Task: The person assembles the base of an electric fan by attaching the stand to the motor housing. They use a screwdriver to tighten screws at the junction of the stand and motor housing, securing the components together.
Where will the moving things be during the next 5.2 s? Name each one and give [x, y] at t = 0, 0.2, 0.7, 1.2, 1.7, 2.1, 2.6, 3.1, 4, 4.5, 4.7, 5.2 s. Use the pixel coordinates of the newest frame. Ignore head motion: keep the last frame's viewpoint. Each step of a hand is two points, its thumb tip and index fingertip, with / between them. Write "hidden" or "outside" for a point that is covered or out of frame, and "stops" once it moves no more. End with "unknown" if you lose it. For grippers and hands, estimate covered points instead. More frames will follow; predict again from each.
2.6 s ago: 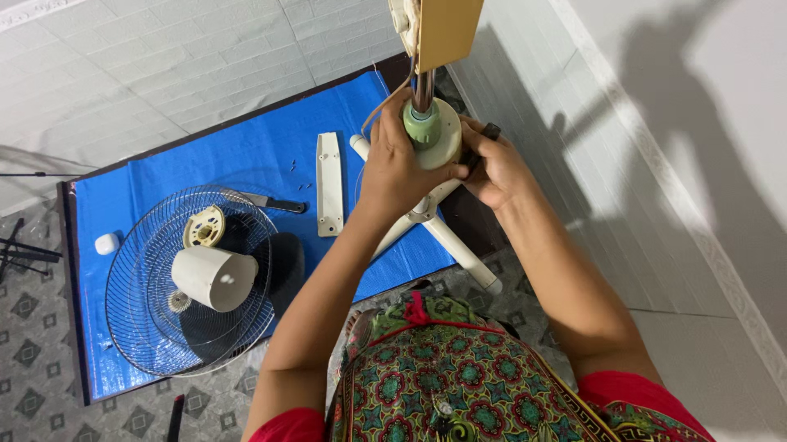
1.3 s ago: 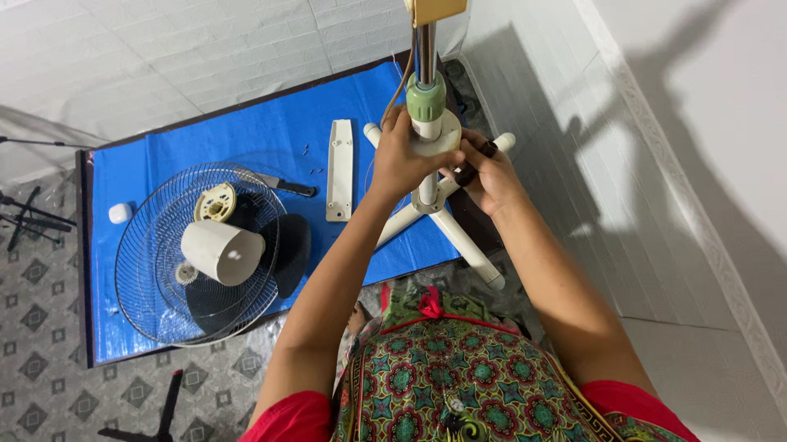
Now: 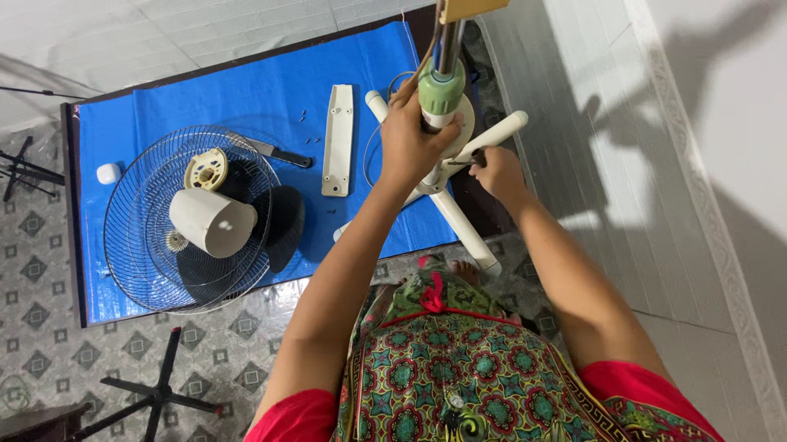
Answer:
pedestal fan stand with green collar: [440, 93] [434, 92] [425, 87] [434, 87] [431, 87] [433, 92] [434, 98] [429, 82] [428, 84] [431, 90] stops
black-handled screwdriver: [471, 160] [461, 159] [458, 162] [461, 169] [459, 168] [456, 167] [453, 166] [450, 165] [454, 157] hidden hidden hidden
right hand: [472, 167]/[477, 157] [468, 165]/[468, 155] [467, 165]/[465, 160] [470, 171]/[467, 166] [468, 172]/[464, 164] [445, 150]/[442, 141] [434, 166]/[426, 152] [455, 149]/[454, 161] [458, 160]/[458, 156] [445, 152]/[447, 151] [441, 159]/[430, 145] [428, 145]/[438, 119]

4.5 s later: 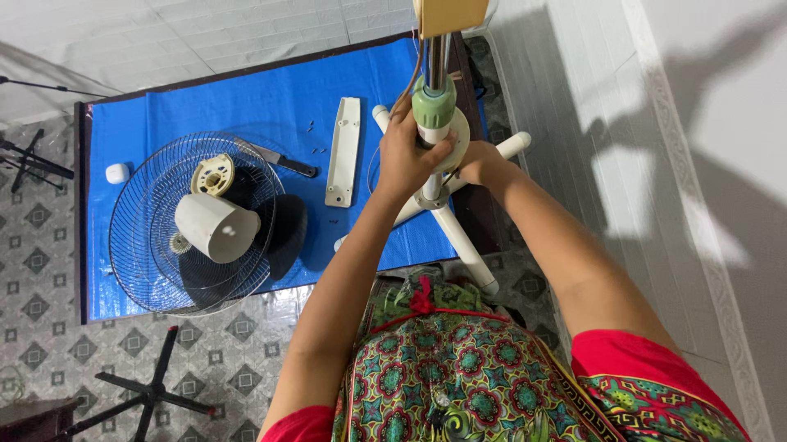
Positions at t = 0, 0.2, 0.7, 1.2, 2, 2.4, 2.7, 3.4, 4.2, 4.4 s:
right hand: [446, 164]/[448, 164] [441, 171]/[431, 157] [429, 158]/[440, 132] [440, 158]/[433, 135] [442, 162]/[434, 152] [434, 166]/[423, 154] [435, 173]/[429, 149] [463, 185]/[463, 177] [466, 173]/[459, 173] [460, 170]/[454, 170]

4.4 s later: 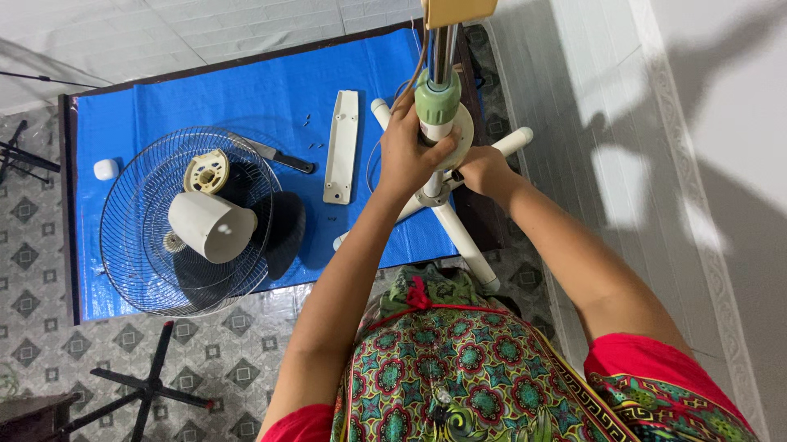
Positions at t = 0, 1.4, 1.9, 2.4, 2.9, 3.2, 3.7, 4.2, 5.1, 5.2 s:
pedestal fan stand with green collar: [437, 102] [446, 111] [437, 106] [440, 101] [445, 97] [444, 96] [449, 96] [444, 94] [409, 118] [407, 117]
black-handled screwdriver: [455, 176] hidden [460, 216] [428, 204] [427, 203] [424, 203] [447, 221] [470, 239] [477, 230] [478, 229]
right hand: [457, 164]/[451, 164] [440, 135]/[434, 148] [463, 221]/[459, 215] [438, 198]/[433, 196] [437, 196]/[429, 196] [429, 192]/[424, 189] [399, 185]/[406, 171] [463, 240]/[463, 232] [474, 224]/[475, 216] [473, 223]/[476, 213]

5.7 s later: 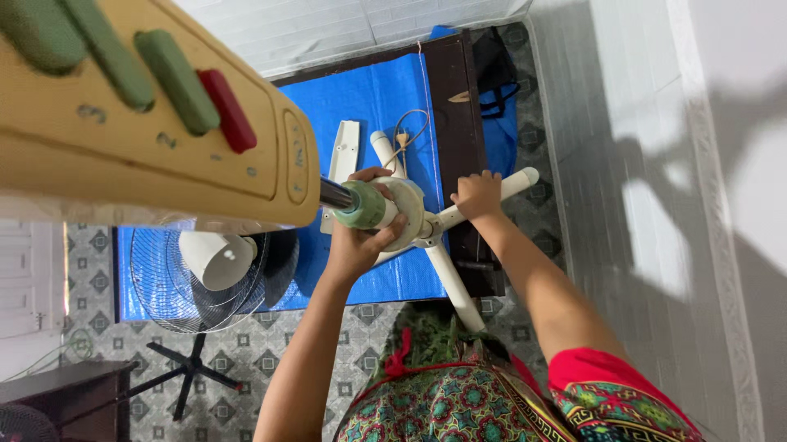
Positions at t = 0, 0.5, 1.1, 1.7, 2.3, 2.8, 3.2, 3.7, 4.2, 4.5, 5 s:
pedestal fan stand with green collar: [363, 205] [368, 198] [365, 199] [387, 193] [391, 189] stops
small metal screw: hidden hidden [451, 224] [434, 239] hidden hidden hidden hidden hidden hidden hidden
right hand: [456, 194]/[464, 190] [446, 187]/[445, 186] [457, 227]/[458, 218] [434, 243]/[437, 235] [431, 240]/[430, 237] [425, 239]/[425, 237] [429, 238]/[433, 238] [427, 239]/[427, 231] [429, 239]/[433, 238] stops

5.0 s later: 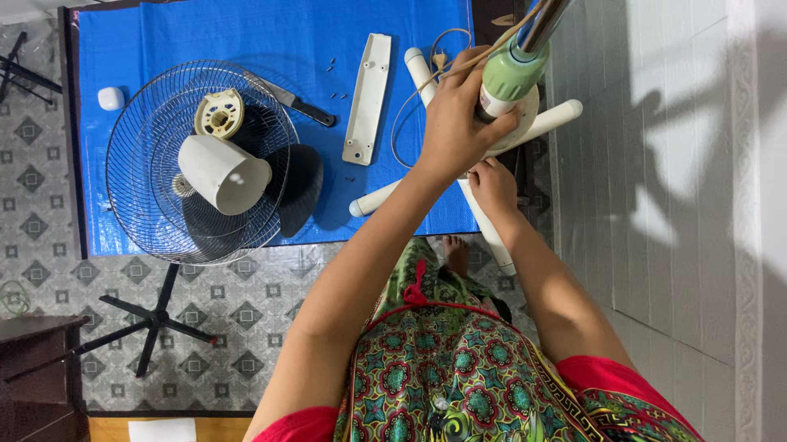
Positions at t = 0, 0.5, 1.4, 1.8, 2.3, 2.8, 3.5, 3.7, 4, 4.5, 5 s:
pedestal fan stand with green collar: [513, 71] [514, 71] [521, 63] [509, 79] [514, 82] [514, 90] [512, 85] [513, 85] stops
left hand: [516, 117]/[505, 61] [517, 117]/[505, 57] [518, 116]/[508, 57] [517, 125]/[507, 68] [522, 126]/[514, 72] [519, 129]/[516, 72] [517, 130]/[510, 72] [517, 128]/[509, 71] [519, 127]/[510, 74] stops

